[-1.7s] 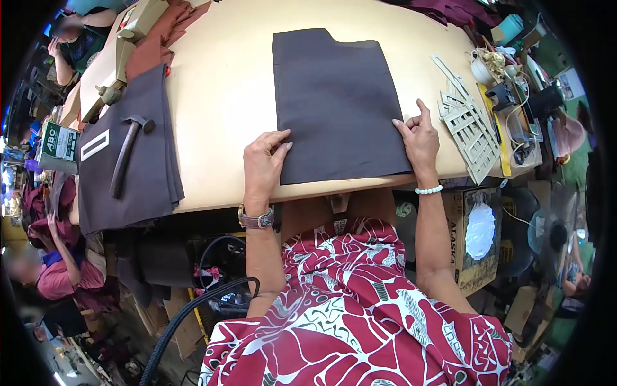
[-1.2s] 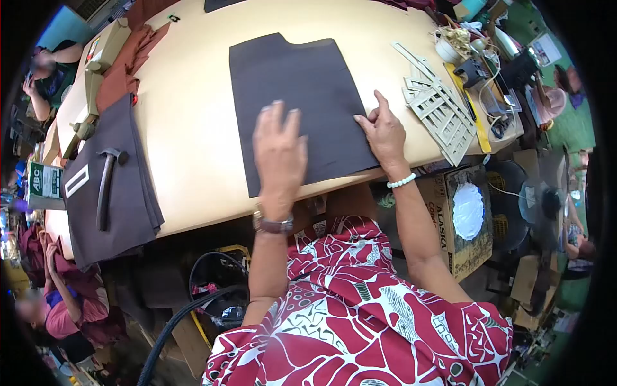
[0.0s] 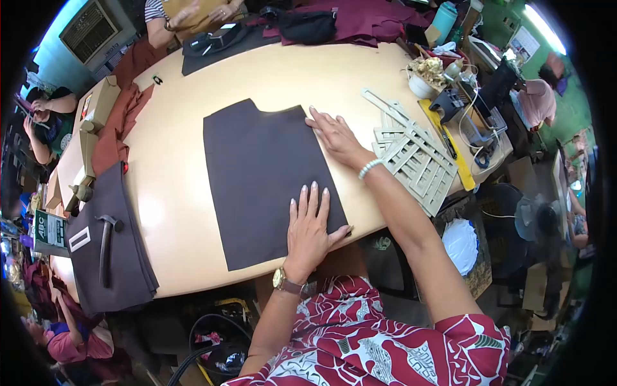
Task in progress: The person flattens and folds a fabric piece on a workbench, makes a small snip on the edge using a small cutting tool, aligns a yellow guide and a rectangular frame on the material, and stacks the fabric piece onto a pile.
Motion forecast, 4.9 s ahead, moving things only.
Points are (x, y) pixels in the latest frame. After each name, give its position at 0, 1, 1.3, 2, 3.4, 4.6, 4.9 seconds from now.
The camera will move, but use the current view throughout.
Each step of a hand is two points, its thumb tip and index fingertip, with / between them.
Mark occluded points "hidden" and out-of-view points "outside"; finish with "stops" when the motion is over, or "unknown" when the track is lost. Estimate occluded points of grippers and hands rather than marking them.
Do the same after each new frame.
dark brown fabric piece: (272, 183) (269, 212) (266, 211) (264, 221) (241, 228) stops
small black thread snips: hidden hidden hidden (324, 168) (311, 203) stops
left hand: (347, 227)/(324, 189) (302, 150)/(299, 145) (294, 140)/(285, 131) (293, 172)/(293, 165) (294, 206)/(288, 178) (295, 212)/(289, 178) (295, 212)/(289, 178)
right hand: (316, 131)/(311, 108) (435, 130)/(435, 130) (448, 136)/(450, 133) (324, 172)/(319, 162) (314, 201)/(314, 179) (312, 208)/(313, 180) (312, 208)/(313, 179)

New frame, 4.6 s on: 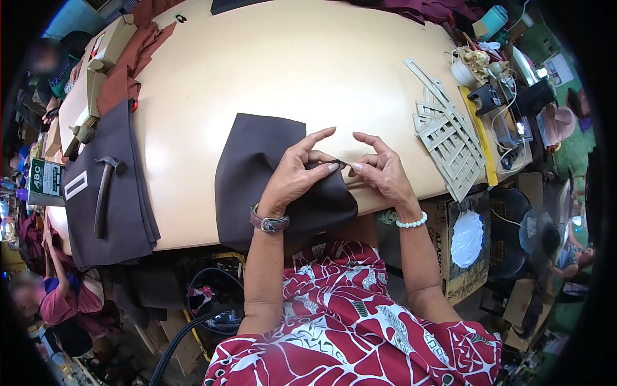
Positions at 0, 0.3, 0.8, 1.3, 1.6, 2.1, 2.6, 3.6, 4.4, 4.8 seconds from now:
dark brown fabric piece: (272, 181) (271, 181) (269, 178) (275, 173) (274, 173) (275, 170) (278, 167) (278, 167) (308, 155) (309, 156)
small black thread snips: (352, 166) (351, 166) (374, 153) (346, 118) (371, 190) (398, 125) (374, 103) (373, 104) (384, 114) (384, 114)
left hand: (336, 169)/(332, 130) (336, 168)/(333, 131) (332, 165)/(332, 131) (315, 159)/(319, 132) (312, 159)/(316, 134) (315, 161)/(318, 137) (319, 156)/(327, 132) (319, 151)/(321, 128) (278, 158)/(245, 136) (249, 165)/(235, 159)
right hand: (353, 167)/(355, 139) (353, 167)/(355, 137) (375, 149)/(377, 128) (334, 127)/(331, 112) (368, 198)/(358, 183) (388, 128)/(385, 125) (376, 110)/(379, 95) (370, 114)/(373, 103) (363, 142)/(376, 114) (361, 133)/(373, 104)

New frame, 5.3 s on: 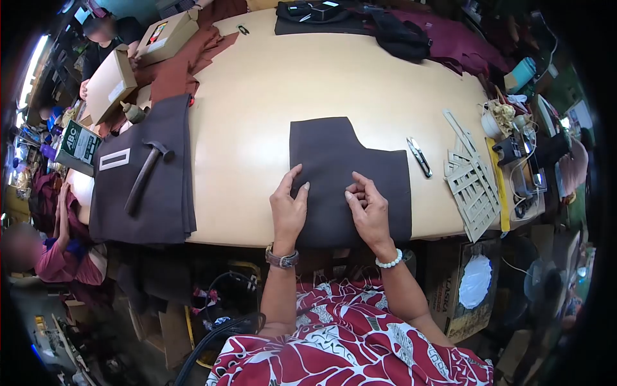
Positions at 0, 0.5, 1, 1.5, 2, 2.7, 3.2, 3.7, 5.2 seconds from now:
dark brown fabric piece: (345, 188) (323, 200) (314, 197) (318, 197) (323, 199) (340, 187) (337, 193) stops
small black thread snips: (419, 157) (419, 157) (419, 157) (426, 154) (433, 151) (428, 135) stops
left hand: (306, 184)/(296, 163) (315, 188)/(295, 158) (220, 183)/(222, 172) (360, 214)/(346, 181) (364, 221)/(351, 184) (381, 226)/(369, 190) unknown
right hand: (348, 194)/(354, 174) (335, 168)/(325, 173) (411, 176)/(417, 163) (430, 158)/(434, 154) (439, 153)/(440, 153) (439, 140)/(446, 130) (498, 215)/(508, 222) (519, 210)/(520, 209) (449, 191)/(464, 178)

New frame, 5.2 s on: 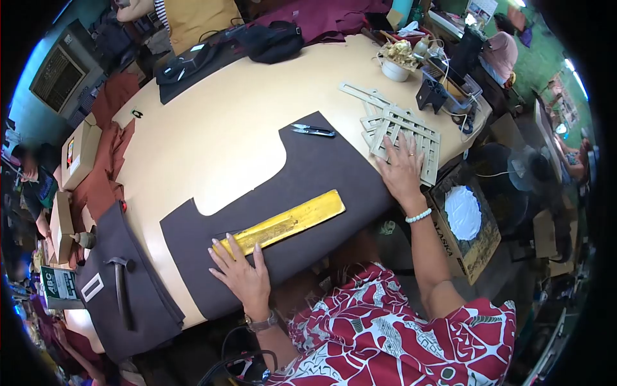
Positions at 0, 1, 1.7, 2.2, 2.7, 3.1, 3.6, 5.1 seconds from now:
dark brown fabric piece: (280, 227) (295, 223) (291, 226) (290, 225) (289, 224) (294, 224) (292, 230) (284, 229)
small black thread snips: (314, 130) (314, 130) (329, 115) (334, 120) (340, 119) (340, 125) stops
yellow guide strip: hidden (305, 208) (302, 216) (301, 217) (302, 216) (303, 217) (303, 217) (275, 204)
right hand: (379, 159)/(387, 138) (378, 171)/(379, 151) (335, 119)/(335, 111) (342, 128)/(343, 110) (348, 126)/(348, 111) (347, 141)/(350, 125) (367, 175)/(370, 161) (344, 174)/(339, 161)

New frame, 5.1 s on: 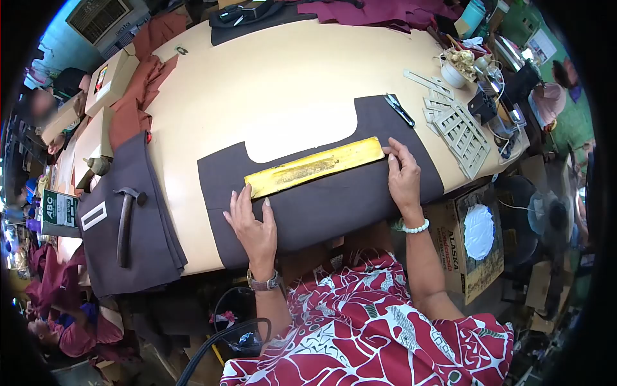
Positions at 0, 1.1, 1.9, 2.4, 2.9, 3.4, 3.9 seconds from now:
small black thread snips: (400, 110) (398, 103) (410, 100) (402, 109) stops
left hand: (266, 204)/(247, 185) (270, 200)/(243, 181) (278, 198)/(248, 179) (280, 204)/(254, 186) (280, 205)/(263, 187) stops
right hand: (392, 155)/(391, 142) (386, 128)/(390, 110) (415, 108)/(415, 96) (394, 158)/(395, 146) (390, 162)/(390, 150) unknown

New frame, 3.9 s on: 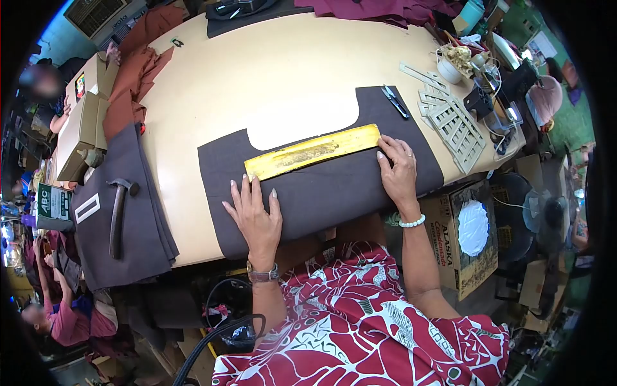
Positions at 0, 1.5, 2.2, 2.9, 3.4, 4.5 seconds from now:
long pale rectangular frame: (424, 77) (424, 77) (425, 75) (425, 73) (386, 102) (321, 174)
left hand: (271, 194)/(254, 176) (271, 183)/(264, 167) (271, 184)/(263, 169) (271, 184)/(263, 169) (271, 177)/(264, 168) (278, 187)/(264, 157)
right hand: (381, 154)/(381, 141) (447, 105)/(445, 103) (398, 62)/(400, 62) (399, 61)/(398, 60) (431, 103)/(436, 86) (356, 155)/(362, 140)

